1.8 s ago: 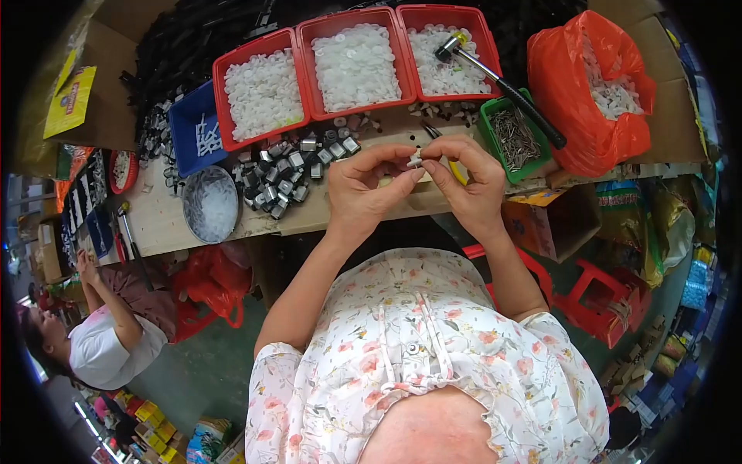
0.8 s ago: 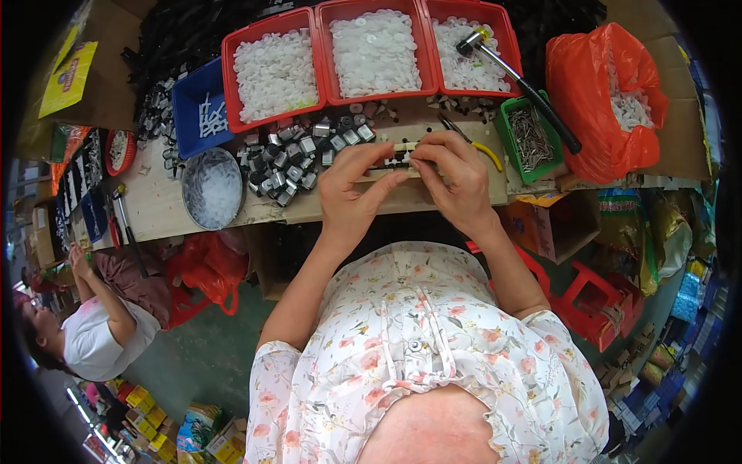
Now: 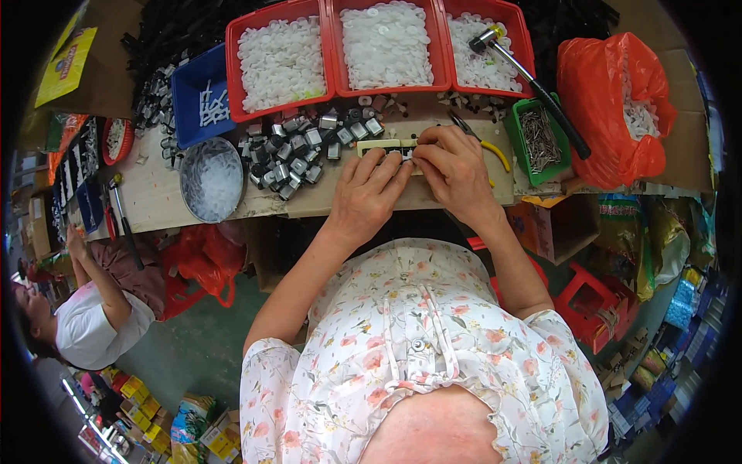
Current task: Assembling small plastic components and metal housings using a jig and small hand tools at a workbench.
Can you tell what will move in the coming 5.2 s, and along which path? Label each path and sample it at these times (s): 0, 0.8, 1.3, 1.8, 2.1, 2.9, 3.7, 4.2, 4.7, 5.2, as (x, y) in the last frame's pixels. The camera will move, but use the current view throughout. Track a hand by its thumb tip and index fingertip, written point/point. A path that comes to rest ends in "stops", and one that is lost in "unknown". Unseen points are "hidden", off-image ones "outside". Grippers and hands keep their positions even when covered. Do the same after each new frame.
white cross-shaped plastic rod: hidden hidden hidden hidden hidden hidden hidden (191, 132) (231, 165) hidden
white plastic sleeve piece: hidden hidden hidden hidden hidden hidden hidden (649, 88) (637, 79) (575, 86)
left hand: (393, 186)/(405, 164) (385, 187)/(403, 166) (379, 187)/(396, 165) (382, 181)/(397, 164) (395, 186)/(408, 167) (334, 155)/(330, 134) (221, 98)/(214, 90) (189, 134)/(187, 131) (227, 171)/(226, 165) (229, 173)/(228, 166)
right hand: (421, 160)/(421, 153) (421, 159)/(416, 145) (405, 160)/(402, 149) (460, 135)/(456, 124) (522, 140)/(522, 130) (624, 101)/(626, 83) (634, 97)/(631, 87) (650, 91)/(649, 74) (641, 90)/(642, 70) (582, 96)/(582, 72)

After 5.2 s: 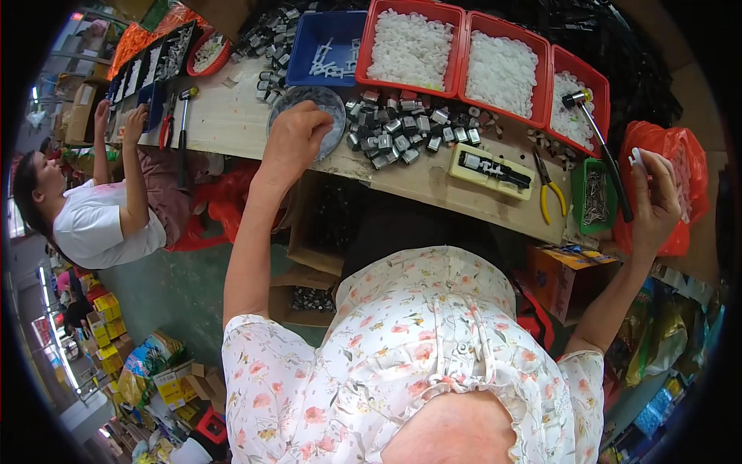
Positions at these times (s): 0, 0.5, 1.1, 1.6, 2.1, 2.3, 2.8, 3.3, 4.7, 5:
white cross-shaped plastic rod: hidden hidden (441, 149) (470, 165) (483, 164) (484, 165) (496, 167) (499, 171) stops
white plastic sleeve piece: (636, 157) (549, 156) (476, 162) (484, 173) (499, 173) (506, 175) (518, 175) (514, 178) (521, 181) (521, 181)
left hand: (325, 125)/(327, 119) (324, 133)/(325, 129) (426, 149)/(428, 138) (454, 163)/(461, 151) (467, 165)/(476, 152) (470, 164)/(474, 156) (486, 174)/(492, 154) (489, 175)/(492, 162) (489, 171)/(494, 159) (482, 166)/(487, 155)
right hand: (639, 166)/(644, 147) (552, 168)/(557, 152) (481, 175)/(485, 162) (487, 182)/(489, 167) (501, 183)/(505, 169) (502, 195)/(508, 171) (527, 197)/(533, 175) (519, 196)/(525, 179) (539, 23)/(532, 13) (546, 19)/(541, 13)

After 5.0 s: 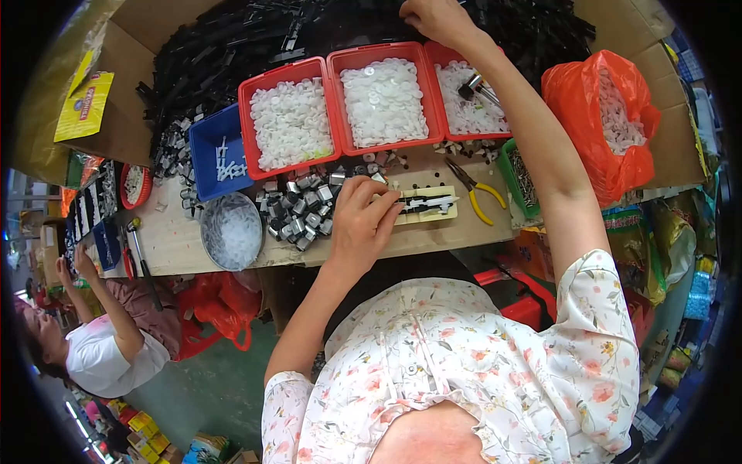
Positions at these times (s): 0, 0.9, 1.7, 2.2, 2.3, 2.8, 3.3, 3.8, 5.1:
small mallet with black grip: (508, 116) (508, 116) (508, 116) (517, 114) (521, 119) (499, 228) (461, 228) (454, 218) (510, 232)
black plastic housing cover: hidden (413, 182) (418, 198) stops
left hand: (396, 206)/(396, 194) (380, 196)/(374, 170) (404, 216)/(405, 196) (402, 216)/(406, 197) (402, 216)/(406, 197) (402, 216)/(406, 197) (419, 243)/(419, 214) (421, 241)/(419, 221) (411, 222)/(409, 202)
right hand: (412, 16)/(405, 12) (430, 201)/(425, 174) (426, 211)/(422, 190) (497, 96)/(497, 85) (500, 101)/(500, 90) (472, 214)/(468, 188) (446, 212)/(434, 183) (420, 210)/(408, 184) (486, 209)/(487, 190)

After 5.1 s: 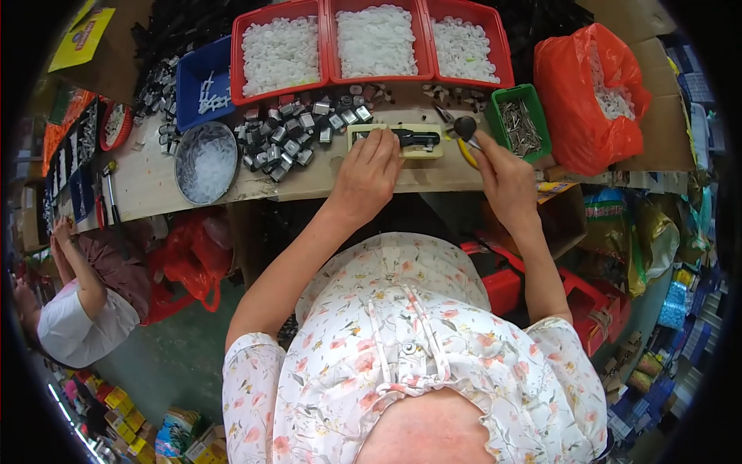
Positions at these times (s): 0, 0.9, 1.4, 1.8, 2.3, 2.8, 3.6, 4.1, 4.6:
small mallet with black grip: (501, 169) (579, 90) (509, 74) stops
yellow-handled pliers: (464, 137) (464, 137) (464, 137) (460, 130) (457, 141) (427, 142) (444, 134) (442, 163) (430, 172)
black plastic housing half: hidden hidden (365, 117) (352, 119) (360, 115) (386, 139) (377, 129) (383, 156) (361, 200)
black plastic housing cover: (400, 138) (403, 136) (355, 120) (348, 122) (355, 118) (381, 142) (372, 132) (381, 157) (355, 203)
left hand: (395, 160)/(394, 137) (397, 147)/(401, 124) (373, 112)/(364, 91) (331, 90)/(345, 85) (347, 82)/(351, 91) (363, 87)/(377, 111) (381, 126)/(396, 133) (387, 153)/(389, 175) (361, 170)/(361, 218)
right hand: (475, 152)/(477, 132) (564, 57)/(569, 46) (485, 87)/(489, 75) (465, 148)/(471, 139) (457, 162)/(454, 160) (412, 176)/(424, 155) (449, 145)/(443, 133) (434, 184)/(460, 169) (428, 199)/(444, 176)

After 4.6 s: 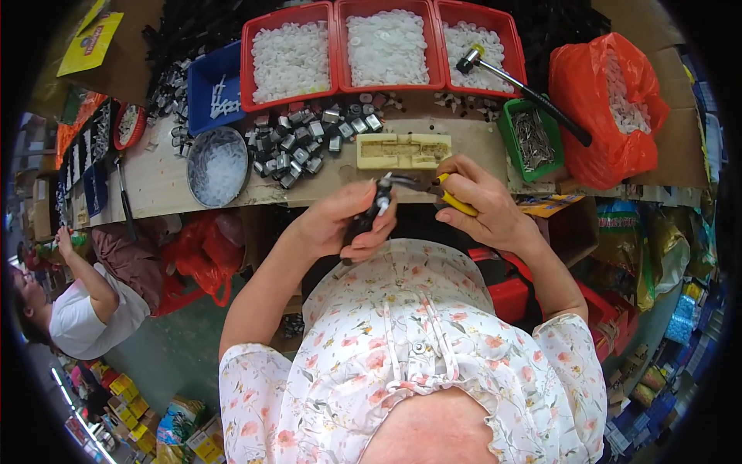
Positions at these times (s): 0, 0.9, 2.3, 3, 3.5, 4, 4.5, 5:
yellow-handled pliers: (439, 190) (456, 135) stops
black plastic housing half: hidden hidden (362, 77) (419, 146) (396, 152) (398, 150) (406, 153) (406, 153)
small silver and black metal block: hidden hidden hidden hidden hidden (271, 151) (348, 145) (378, 153)
left hand: (370, 188)/(369, 234) outside (315, 44)/(356, 42) (332, 190)/(330, 176) (294, 176)/(287, 159) (274, 155)/(270, 144) (341, 161)/(341, 136) (356, 168)/(355, 137)
right hand: (436, 217)/(454, 194) (461, 153)/(465, 133) (451, 134)/(450, 108) (431, 164)/(426, 151) (415, 170)/(404, 157) (413, 170)/(402, 154) (365, 162)/(362, 132) (386, 165)/(387, 145)

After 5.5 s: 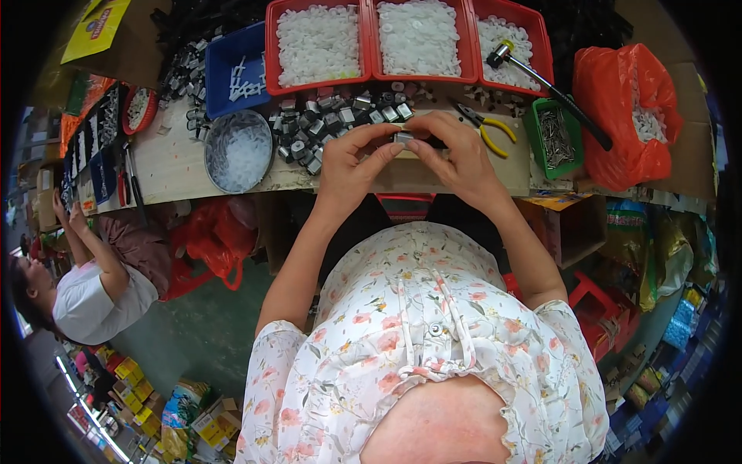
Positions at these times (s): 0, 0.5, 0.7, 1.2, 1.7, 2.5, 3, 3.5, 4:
white plastic gear: hidden hidden hidden hidden hidden (305, 66) (427, 115) (429, 121) (435, 142)
left hand: (398, 150)/(397, 130) (385, 147)/(383, 130) (393, 151)/(395, 134) (393, 157)/(400, 134) (320, 83)/(317, 70) (314, 65)/(310, 61) (417, 124)/(415, 124) (418, 131)/(417, 125) (430, 154)/(430, 124)
right hand: (410, 149)/(412, 131) (415, 147)/(413, 127) (417, 148)/(413, 127) (417, 149)/(413, 128) (548, 136)/(550, 127) (544, 128)/(547, 125) (446, 123)/(449, 117) (443, 128)/(444, 117) (445, 143)/(445, 136)

